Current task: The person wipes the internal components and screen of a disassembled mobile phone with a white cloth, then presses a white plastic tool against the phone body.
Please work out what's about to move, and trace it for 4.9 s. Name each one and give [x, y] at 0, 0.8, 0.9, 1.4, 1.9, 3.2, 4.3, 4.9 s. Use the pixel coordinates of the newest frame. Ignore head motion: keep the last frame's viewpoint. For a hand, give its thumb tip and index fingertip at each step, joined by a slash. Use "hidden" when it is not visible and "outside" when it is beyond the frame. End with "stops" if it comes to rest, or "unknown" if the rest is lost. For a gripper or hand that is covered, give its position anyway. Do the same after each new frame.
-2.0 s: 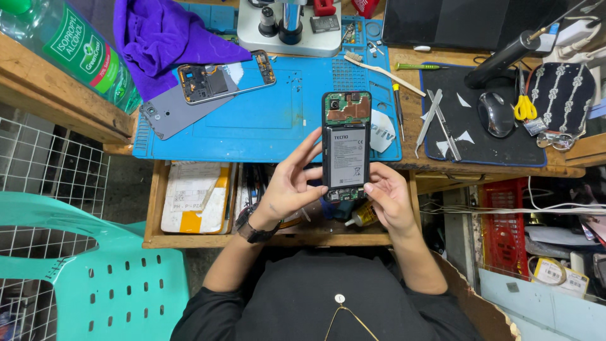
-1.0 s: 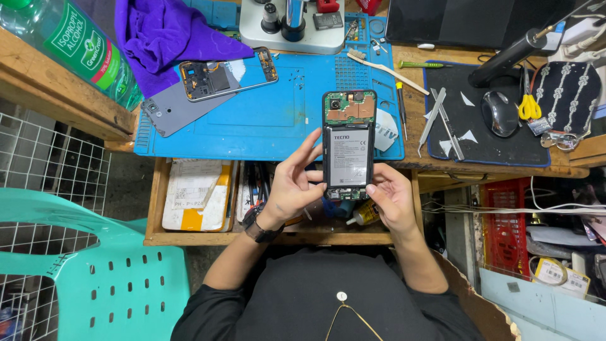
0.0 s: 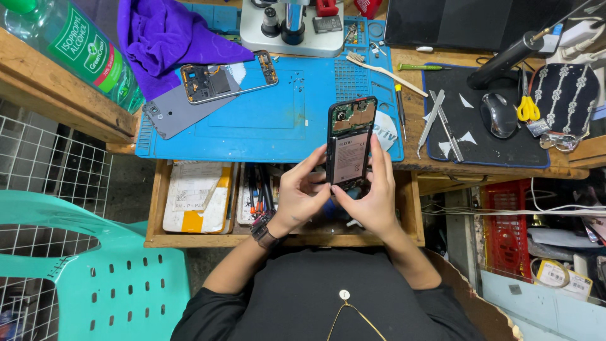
left hand: [330, 184]/[323, 142] [327, 185]/[325, 152] [326, 184]/[326, 152] [328, 185]/[326, 148] [331, 184]/[331, 152] [332, 186]/[332, 163] [332, 185]/[334, 159] [333, 187]/[338, 158]

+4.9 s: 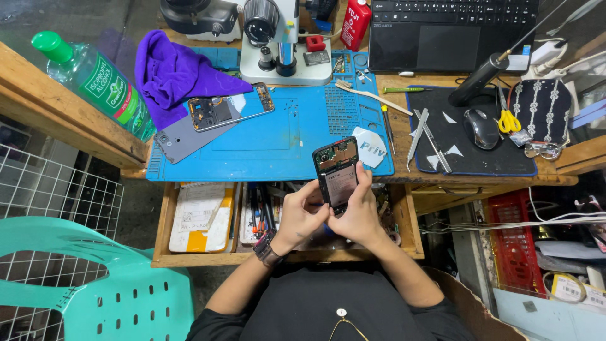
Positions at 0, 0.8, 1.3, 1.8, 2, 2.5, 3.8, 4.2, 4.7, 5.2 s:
opened Tecno phone with exposed battery: [340, 176] [336, 173] [334, 175] [316, 185] [303, 178] [291, 188] [298, 208] [297, 210] [297, 210] [303, 212]
white plastic pry card printed Priv: [369, 147] [369, 147] [369, 147] [369, 147] [369, 147] [373, 147] [365, 182] [363, 183] [363, 184] [365, 189]
left hand: [327, 205]/[329, 177] [327, 209]/[328, 176] [326, 206]/[327, 177] [335, 205]/[342, 177] [309, 181]/[327, 165] [321, 208]/[300, 156] [331, 220]/[320, 184] [332, 220]/[316, 186] [331, 222]/[315, 188] [331, 228]/[319, 191]
right hand: [328, 208]/[364, 163] [330, 211]/[361, 155] [328, 212]/[359, 156] [325, 224]/[335, 164] [341, 183]/[352, 146] [365, 162]/[387, 126] [352, 184]/[354, 179] [352, 184]/[355, 177] [350, 186]/[352, 180] [355, 192]/[351, 187]

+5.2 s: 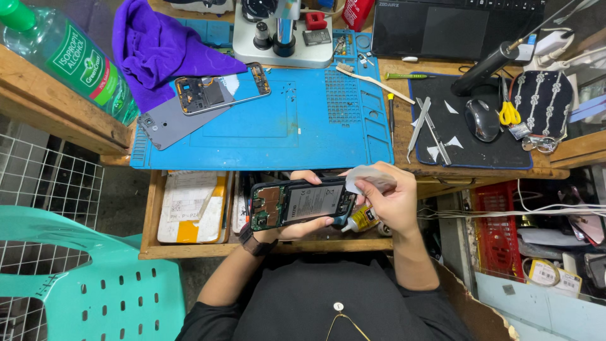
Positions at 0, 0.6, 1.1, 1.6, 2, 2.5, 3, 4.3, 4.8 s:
white plastic pry card printed Priv: [368, 180] [368, 184] [370, 197] [365, 195] [363, 190] [360, 183] [362, 181] [365, 179] [363, 183]
left hand: [330, 219]/[319, 181] [328, 226]/[320, 183] [330, 227]/[329, 190] [330, 227]/[326, 184] [329, 228]/[328, 187] [327, 223]/[320, 181] [334, 223]/[324, 182] [329, 222]/[312, 178] [330, 218]/[312, 173]
right hand: [357, 182]/[353, 177] [358, 190]/[355, 182] [369, 194]/[357, 184] [358, 197]/[353, 187] [362, 191]/[355, 181] [353, 187]/[356, 182] [356, 182]/[364, 180] [355, 188]/[376, 156] [351, 194]/[363, 159]

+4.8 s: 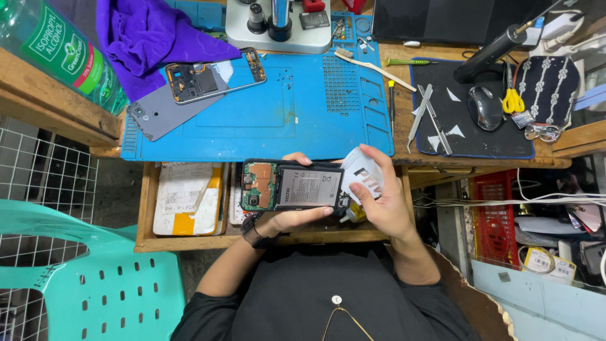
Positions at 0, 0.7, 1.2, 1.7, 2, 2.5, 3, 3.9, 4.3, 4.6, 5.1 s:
opened Tecno phone with exposed battery: [294, 188] [296, 189] [298, 196] [299, 202] [299, 200] [305, 202] [302, 198] [299, 206] [299, 197] [302, 205] [301, 204]
white plastic pry card printed Priv: [363, 174] [360, 178] [363, 182] [364, 184] [364, 183] [367, 182] [363, 185] [359, 189] [363, 191] [363, 188] [367, 188]
left hand: [329, 210]/[311, 164] [333, 206]/[311, 168] [335, 219]/[313, 174] [336, 216]/[314, 176] [337, 214]/[314, 174] [340, 215]/[320, 178] [341, 213]/[316, 171] [339, 211]/[307, 177] [334, 224]/[316, 174] [337, 218]/[317, 178] [342, 218]/[315, 178]
right hand: [351, 185]/[363, 149] [347, 189]/[368, 151] [352, 188]/[354, 174] [356, 188]/[348, 190] [354, 187]/[347, 184] [356, 188]/[350, 186] [352, 191]/[348, 186] [348, 191]/[343, 189] [353, 201]/[349, 201] [353, 196]/[347, 195] [358, 195]/[354, 191]

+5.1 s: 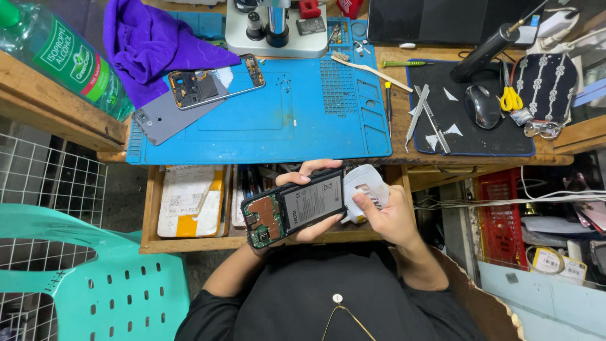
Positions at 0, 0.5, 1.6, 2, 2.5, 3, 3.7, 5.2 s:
opened Tecno phone with exposed battery: [298, 207] [293, 199] [282, 181] [281, 181] [287, 202] [300, 221] [323, 200] [327, 209]
white plastic pry card printed Priv: [365, 190] [361, 181] [326, 186] [326, 187] [361, 191] [355, 188] [347, 185] [358, 213]
left hand: [339, 219]/[311, 181] [335, 219]/[305, 170] [299, 213]/[291, 146] [299, 213]/[291, 147] [330, 231]/[318, 176] [252, 289]/[319, 217] [334, 215]/[339, 177] [332, 226]/[342, 193]
right hand: [356, 197]/[352, 193] [356, 201]/[355, 197] [440, 220]/[436, 213] [437, 218]/[437, 210] [354, 221]/[352, 201] [355, 196]/[349, 204] [348, 194]/[345, 187] [358, 213]/[356, 202]

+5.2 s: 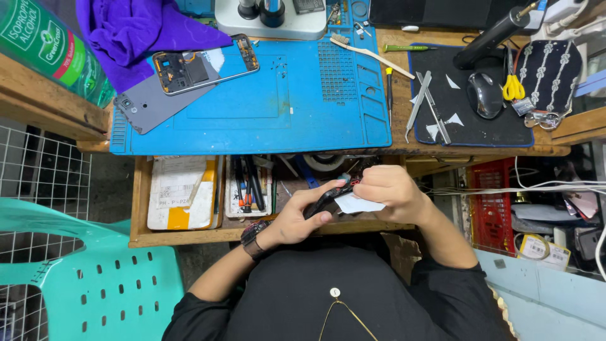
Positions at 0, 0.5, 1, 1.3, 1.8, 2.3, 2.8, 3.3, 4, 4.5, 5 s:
opened Tecno phone with exposed battery: [327, 199] [329, 205] [316, 201] [317, 197] [316, 193] [317, 194] [320, 190] [319, 184] stops
white plastic pry card printed Priv: [359, 203] [403, 191] [379, 200] [363, 196] [362, 196] [359, 192] [364, 188] [363, 185] [359, 185] [354, 180] [354, 175]
left hand: [332, 216]/[342, 182] [326, 228]/[341, 193] [290, 190]/[315, 153] [288, 180]/[315, 146] [291, 184]/[311, 147] [298, 194]/[311, 155] [298, 182]/[313, 147] [292, 167]/[311, 136] [292, 159]/[314, 131] stops
right hand: [359, 203]/[357, 192] [386, 192]/[380, 192] [374, 193]/[374, 185] [356, 190]/[356, 183] [348, 194]/[350, 182] [347, 184]/[349, 179] [349, 184]/[348, 176] [347, 187]/[347, 181] [349, 182]/[351, 178] [342, 178]/[344, 176] [344, 172]/[341, 164]

